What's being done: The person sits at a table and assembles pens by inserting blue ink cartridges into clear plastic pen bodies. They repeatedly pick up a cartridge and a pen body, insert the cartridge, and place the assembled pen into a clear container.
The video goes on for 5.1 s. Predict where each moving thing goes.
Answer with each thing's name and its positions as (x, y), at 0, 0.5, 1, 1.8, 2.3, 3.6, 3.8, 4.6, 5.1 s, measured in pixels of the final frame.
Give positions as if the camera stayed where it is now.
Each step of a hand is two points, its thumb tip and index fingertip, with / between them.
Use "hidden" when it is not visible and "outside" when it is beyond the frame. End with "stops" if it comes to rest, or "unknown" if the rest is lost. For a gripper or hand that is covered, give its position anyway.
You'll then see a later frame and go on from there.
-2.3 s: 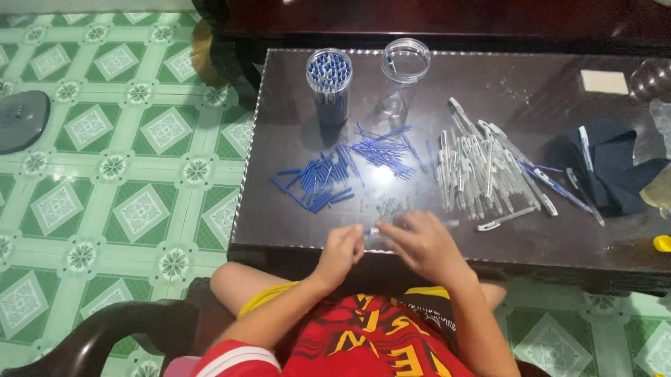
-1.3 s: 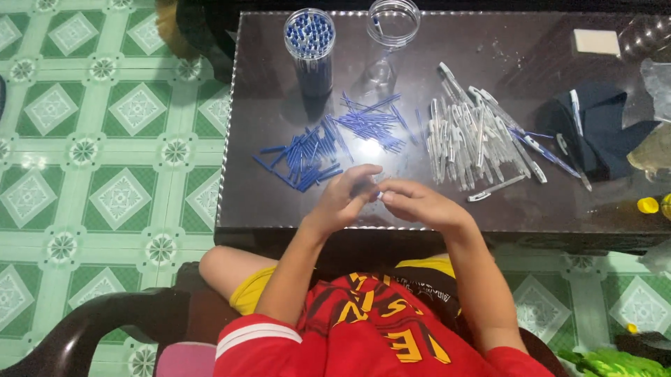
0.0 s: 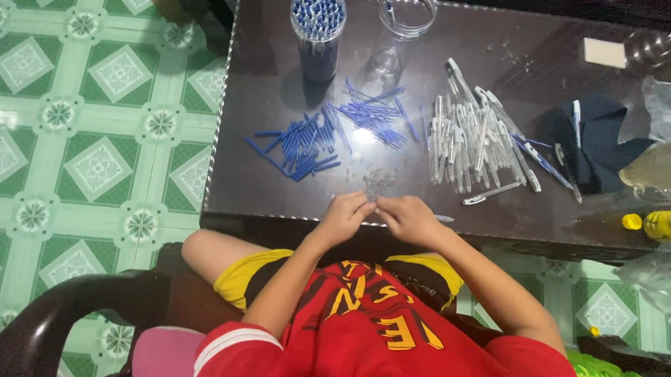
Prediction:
clear pen body with white clip: (404, 209) (391, 232) (386, 208) (401, 193) (397, 184) (427, 163) (407, 180) hidden hidden
blue plastic pen tube: hidden hidden (351, 200) (362, 181) (295, 146) hidden hidden hidden hidden
thin blue ink cartridge: hidden hidden hidden hidden hidden (379, 156) (355, 122) hidden hidden
left hand: (377, 204)/(364, 217) (378, 224)/(370, 233) (361, 199)/(360, 204) (366, 183)/(363, 181) (315, 154)/(311, 150) (355, 152)/(358, 152) (353, 121)/(352, 118) outside (412, 29)/(417, 35)
right hand: (379, 213)/(382, 217) (378, 233)/(379, 236) (387, 213)/(385, 198) (392, 190)/(388, 184) (389, 181)/(385, 174) (404, 160)/(403, 158) (392, 184)/(389, 176) (491, 124)/(521, 109) (538, 102)/(563, 90)

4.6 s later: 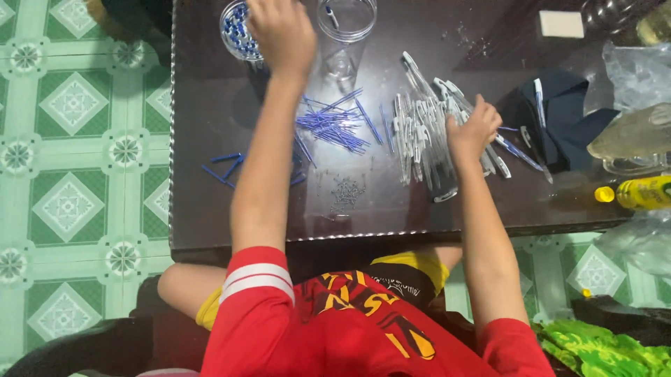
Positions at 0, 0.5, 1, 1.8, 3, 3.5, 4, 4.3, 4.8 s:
clear pen body with white clip: hidden hidden hidden (335, 232) (394, 187) (395, 211) (407, 183) (414, 167) (425, 141)
blue plastic pen tube: hidden hidden hidden hidden (307, 205) (309, 197) (343, 201) stops
thin blue ink cartridge: hidden hidden hidden hidden (347, 193) (345, 211) (362, 132) (343, 128) hidden
left hand: (299, 10)/(297, 1) (354, 31)/(362, 35) (357, 7)/(357, 2) (311, 242)/(305, 245) (297, 191)/(298, 224) (301, 184)/(302, 193) (339, 194)/(332, 185) (334, 136)/(340, 122) (329, 118)/(336, 99)
right hand: (450, 116)/(478, 98) (489, 93)/(512, 77) (433, 72)/(446, 52) (339, 231)/(334, 226) (388, 194)/(377, 185) (371, 212)/(374, 209) (365, 135)/(366, 132) (348, 131)/(349, 132) (412, 129)/(409, 137)

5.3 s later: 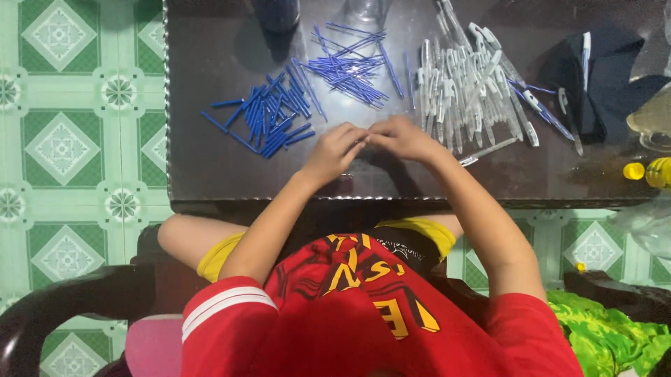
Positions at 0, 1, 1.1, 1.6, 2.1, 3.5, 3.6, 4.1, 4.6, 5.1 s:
clear pen body with white clip: hidden hidden hidden hidden hidden (368, 184) (375, 210) (384, 197) (374, 185) (385, 228)
left hand: (367, 143)/(370, 134) (343, 153)/(346, 151) (291, 122)/(294, 122) (277, 82)/(271, 81) outside (351, 189)/(359, 174) (357, 212)/(353, 203) (365, 193)/(352, 206) (351, 183)/(343, 196) (352, 227)/(341, 229)
right hand: (366, 138)/(364, 144) (368, 155)/(365, 146) (403, 117)/(403, 94) (487, 61)/(505, 32) (413, 21)/outside (368, 193)/(356, 188) (370, 224)/(370, 216) (394, 194)/(378, 176) (382, 189)/(373, 171) (400, 232)/(370, 230)

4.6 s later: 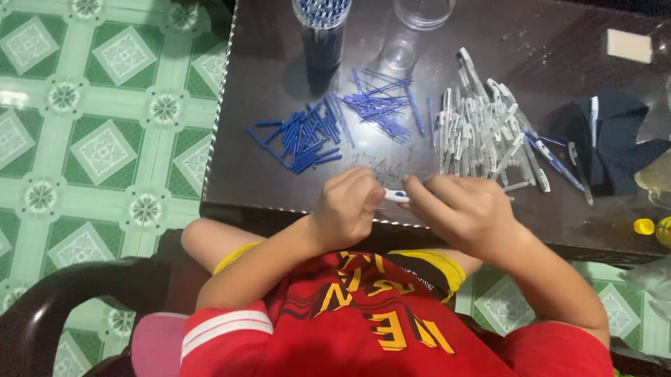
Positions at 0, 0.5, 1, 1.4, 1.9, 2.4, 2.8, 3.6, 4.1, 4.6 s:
clear pen body with white clip: (404, 197) (413, 234) (406, 223) (410, 213) (405, 217) (427, 197) (414, 185) (417, 160) (429, 171) (448, 165)
blue plastic pen tube: hidden hidden hidden (367, 197) (364, 214) (345, 192) (353, 181) hidden hidden (341, 161)
thin blue ink cartridge: hidden hidden hidden hidden hidden (379, 193) (363, 179) (378, 144) (362, 112) hidden
left hand: (386, 190)/(374, 205) (385, 227)/(371, 233) (376, 206)/(371, 232) (348, 181)/(343, 212) (358, 217)/(369, 206) (332, 180)/(334, 194) (349, 192)/(360, 178) (373, 146)/(376, 145) (366, 131)/(368, 114) (347, 155)/(350, 150)
right hand: (410, 202)/(404, 185) (426, 239)/(398, 235) (413, 239)/(399, 222) (432, 215)/(414, 198) (404, 218)/(393, 207) (413, 197)/(404, 192) (380, 181)/(370, 178) (393, 151)/(382, 144) (405, 170)/(398, 166) (424, 167)/(422, 164)

